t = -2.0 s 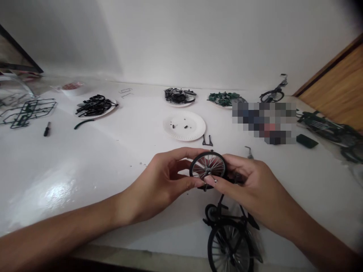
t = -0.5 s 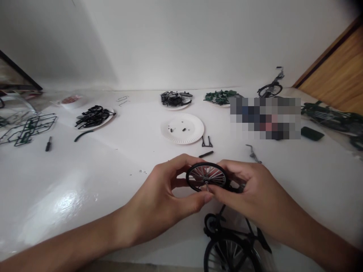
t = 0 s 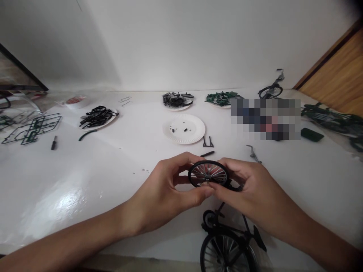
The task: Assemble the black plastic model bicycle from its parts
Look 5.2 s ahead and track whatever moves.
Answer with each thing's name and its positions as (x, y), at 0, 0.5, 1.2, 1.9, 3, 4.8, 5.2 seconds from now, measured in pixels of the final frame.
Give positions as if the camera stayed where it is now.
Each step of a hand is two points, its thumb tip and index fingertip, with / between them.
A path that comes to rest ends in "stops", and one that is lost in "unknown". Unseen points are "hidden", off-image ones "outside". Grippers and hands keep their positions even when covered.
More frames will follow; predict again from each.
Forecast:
black model bicycle: (225, 215) (228, 217) (225, 218) (235, 223) (240, 231) (238, 194) (227, 164)
left hand: (218, 190)/(216, 173) (220, 197)/(213, 178) (213, 191)/(213, 177) (207, 206)/(216, 200) (217, 206)/(226, 196) (230, 241)/(242, 255) (214, 208)/(215, 209)
right hand: (207, 180)/(210, 182) (207, 185)/(204, 185) (210, 186)/(208, 185) (234, 208)/(224, 178) (227, 194)/(223, 182) (258, 203)/(246, 237) (231, 171)/(216, 173)

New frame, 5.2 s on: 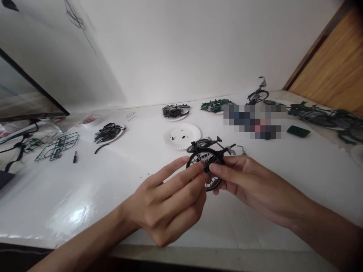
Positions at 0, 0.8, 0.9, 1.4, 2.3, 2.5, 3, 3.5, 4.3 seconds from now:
black model bicycle: (208, 160) (210, 156) (208, 157) (203, 154) (202, 155) (204, 156) (204, 154) (214, 146) (211, 147)
left hand: (201, 194)/(202, 195) (197, 169)/(191, 156) (198, 171)/(194, 161) (200, 172)/(196, 163) (201, 173)/(197, 165) (196, 167)/(199, 163) (197, 168)/(199, 167) (194, 179)/(190, 163) (195, 174)/(188, 163)
right hand: (211, 165)/(202, 168) (207, 162)/(198, 154) (205, 165)/(197, 155) (202, 162)/(198, 160) (199, 172)/(196, 160) (201, 174)/(197, 157) (200, 174)/(196, 159) (203, 173)/(208, 165) (203, 177)/(209, 171)

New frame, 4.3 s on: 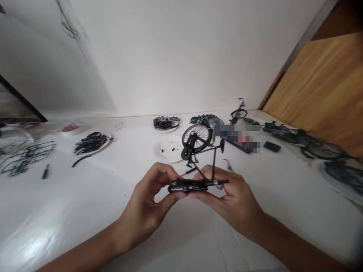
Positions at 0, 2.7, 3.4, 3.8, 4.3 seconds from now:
black model bicycle: (199, 162) (188, 187) (188, 156) (183, 146) (197, 149)
left hand: (183, 191)/(176, 179) (184, 188)/(176, 181) (183, 180)/(173, 168) (179, 156)/(170, 150) (186, 152)/(183, 149)

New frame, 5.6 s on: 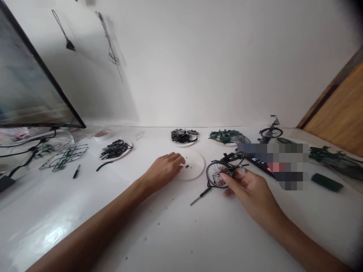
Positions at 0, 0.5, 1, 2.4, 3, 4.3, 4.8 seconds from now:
black model bicycle: (226, 168) (227, 167) (229, 164) (231, 168) (231, 166) (224, 179) (223, 179)
left hand: (182, 166)/(184, 165) (182, 158)/(185, 164) (200, 168)/(202, 169) (215, 186)/(209, 182) (213, 184)/(208, 176) (214, 185)/(213, 168) (214, 187)/(220, 173)
right hand: (220, 172)/(222, 177) (221, 172)/(224, 178) (222, 174)/(224, 177) (220, 184)/(218, 181) (219, 185)/(217, 183) (220, 183)/(215, 182) (219, 185)/(212, 182)

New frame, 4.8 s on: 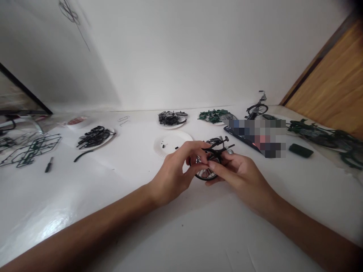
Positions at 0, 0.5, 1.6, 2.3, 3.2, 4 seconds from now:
left hand: (203, 163)/(210, 149) (206, 164)/(205, 151) (207, 170)/(210, 168) (198, 166)/(207, 166) (197, 160)/(200, 156) (196, 158)/(201, 159)
right hand: (209, 161)/(202, 159) (208, 162)/(201, 158) (207, 163)/(203, 159) (206, 165)/(200, 158) (210, 163)/(202, 151) (207, 165)/(204, 162)

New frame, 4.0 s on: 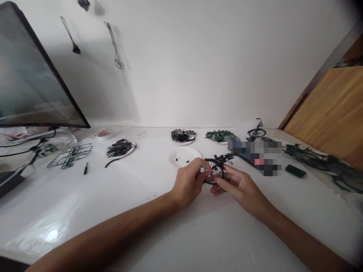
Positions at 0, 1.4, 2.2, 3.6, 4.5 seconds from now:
black model bicycle: (217, 166) (221, 163) (229, 156) (220, 167) (221, 168)
left hand: (205, 170)/(210, 171) (209, 172)/(212, 175) (212, 172)/(210, 173) (208, 172)/(209, 174) (211, 176)/(214, 175)
right hand: (214, 176)/(212, 173) (213, 176)/(210, 164) (214, 177)/(217, 153) (212, 179)/(211, 170) (212, 179)/(210, 171)

